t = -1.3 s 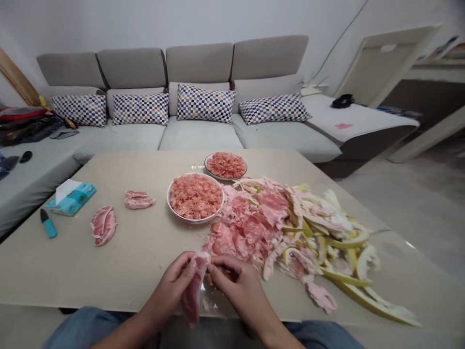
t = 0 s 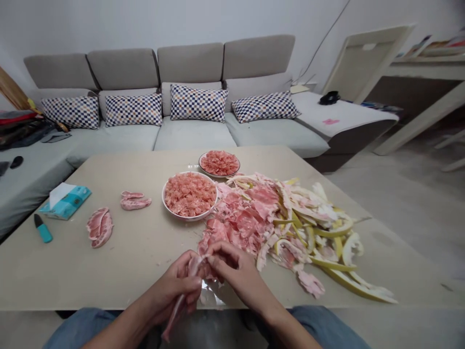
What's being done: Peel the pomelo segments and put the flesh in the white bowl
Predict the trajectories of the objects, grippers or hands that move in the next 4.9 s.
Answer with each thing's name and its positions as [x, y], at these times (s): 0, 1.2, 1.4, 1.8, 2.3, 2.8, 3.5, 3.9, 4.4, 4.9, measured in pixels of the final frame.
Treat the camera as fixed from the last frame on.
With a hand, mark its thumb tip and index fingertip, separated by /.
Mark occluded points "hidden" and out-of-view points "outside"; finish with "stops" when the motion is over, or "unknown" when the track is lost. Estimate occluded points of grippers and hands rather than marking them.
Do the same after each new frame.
pink pomelo segment: [184, 291] [184, 272] [188, 270] [194, 273] [185, 270] [172, 269] [185, 286] [191, 268] [182, 250] [181, 251]
left hand: [202, 278]/[201, 270] [183, 243]/[196, 239] [186, 244]/[200, 238] [195, 254]/[208, 252] [184, 242]/[195, 244] [183, 242]/[192, 244] [196, 263]/[201, 266] [191, 254]/[198, 247] [185, 251]/[182, 238] [196, 266]/[182, 242]
right hand: [206, 254]/[206, 255] [232, 238]/[224, 230] [207, 254]/[202, 252] [206, 258]/[202, 267] [218, 245]/[218, 257] [210, 252]/[208, 257] [202, 253]/[201, 258] [221, 242]/[232, 261] [194, 267]/[194, 277] [203, 269]/[198, 274]

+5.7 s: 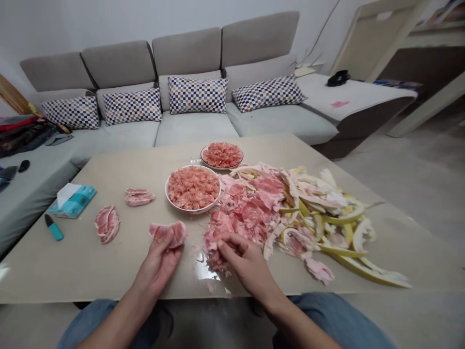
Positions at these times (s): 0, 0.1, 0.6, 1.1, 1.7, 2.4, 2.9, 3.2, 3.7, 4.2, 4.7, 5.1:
pink pomelo segment: [169, 234] [161, 229] [178, 229] [192, 237] [186, 233] [196, 249] [203, 252] [200, 254] [188, 245] [199, 251] stops
left hand: [171, 231]/[168, 225] [165, 228]/[164, 222] [177, 232]/[179, 223] [193, 241]/[196, 237] [181, 237]/[183, 234] [207, 260]/[197, 242] [208, 261]/[203, 245] [200, 259]/[198, 242] [190, 246]/[189, 232] [199, 253]/[197, 235] stops
right hand: [217, 239]/[215, 246] [223, 235]/[220, 241] [215, 246]/[209, 250] [194, 253]/[196, 264] [211, 241]/[211, 248] [211, 254]/[204, 258] [215, 263]/[211, 269] [224, 247]/[220, 252] [223, 247]/[221, 257] [205, 263]/[199, 268] [210, 265]/[210, 271] [213, 260]/[215, 264]

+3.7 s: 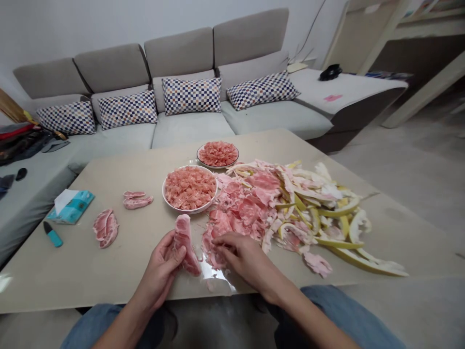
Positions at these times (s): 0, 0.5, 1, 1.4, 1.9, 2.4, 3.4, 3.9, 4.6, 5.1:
pink pomelo segment: [185, 245] [196, 250] [198, 250] [197, 247] [190, 251] [186, 253] [178, 245] [195, 270] stops
left hand: [186, 246]/[186, 232] [196, 252]/[194, 235] [198, 253]/[196, 235] [195, 252]/[194, 237] [206, 261]/[192, 232] [201, 268]/[192, 233] [188, 249]/[177, 227] [193, 253]/[197, 241] [200, 256]/[195, 253] [200, 256]/[194, 253]
right hand: [220, 245]/[218, 255] [202, 262]/[197, 268] [207, 263]/[207, 270] [210, 258]/[212, 262] [207, 263]/[205, 267] [223, 246]/[222, 253] [195, 262]/[194, 256] [206, 248]/[202, 250] [204, 254]/[201, 260] [204, 254]/[200, 259]

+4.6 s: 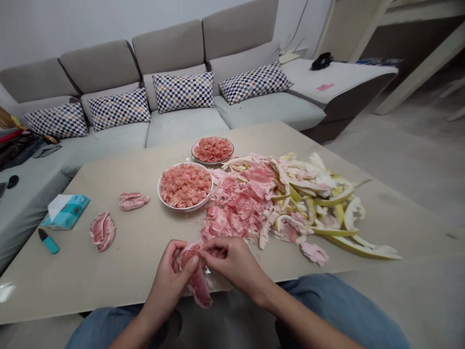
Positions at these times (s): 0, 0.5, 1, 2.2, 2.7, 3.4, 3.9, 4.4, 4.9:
pink pomelo segment: [195, 273] [194, 271] [196, 272] [192, 292] [179, 284] [193, 282] [191, 289] [200, 263] [198, 273]
left hand: [197, 254]/[192, 251] [197, 254]/[191, 252] [202, 261]/[195, 257] [195, 258]/[199, 256] [180, 251]/[182, 248] [191, 252]/[193, 248] [192, 253]/[194, 247] [197, 255]/[194, 237] [194, 254]/[193, 239]
right hand: [201, 252]/[198, 258] [201, 251]/[197, 257] [207, 257]/[206, 265] [201, 262]/[217, 270] [211, 239]/[214, 246] [196, 259]/[194, 263] [199, 263]/[198, 264] stops

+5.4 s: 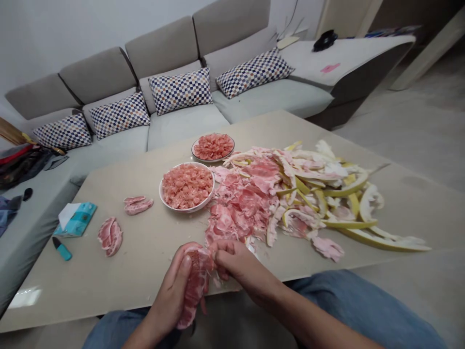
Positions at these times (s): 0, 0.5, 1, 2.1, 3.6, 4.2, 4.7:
left hand: [191, 255]/[200, 249] [182, 251]/[199, 248] [197, 260]/[195, 246] [194, 259]/[196, 261] [203, 262]/[202, 262] [203, 270]/[204, 270] [205, 266]/[200, 248]
right hand: [216, 259]/[214, 263] [220, 245]/[226, 253] [203, 261]/[202, 259] [222, 245]/[207, 242] [209, 257]/[208, 262] [217, 249]/[213, 253] [213, 256]/[209, 258]

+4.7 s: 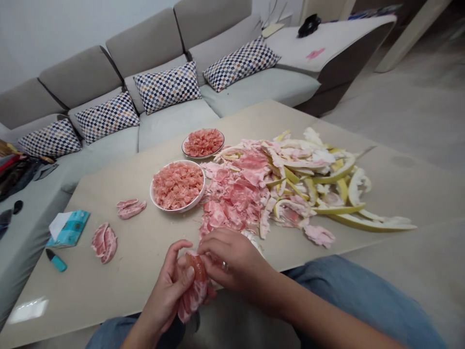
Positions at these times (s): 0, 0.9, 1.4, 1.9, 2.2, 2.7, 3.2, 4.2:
pink pomelo segment: [193, 286] [196, 283] [189, 272] [192, 275] [186, 271] [180, 267] [186, 266] [164, 253]
left hand: [195, 267]/[191, 248] [201, 279]/[200, 262] [197, 269]/[192, 258] [200, 272]/[195, 263] [192, 262]/[188, 254] [182, 254]/[181, 241] [188, 257]/[186, 243] [165, 246]/[170, 243]
right hand: [203, 256]/[199, 259] [219, 232]/[204, 235] [215, 234]/[211, 236] [195, 260]/[193, 259] [202, 242]/[208, 255] [209, 241]/[207, 242] [191, 265]/[189, 247] [192, 265]/[191, 240]

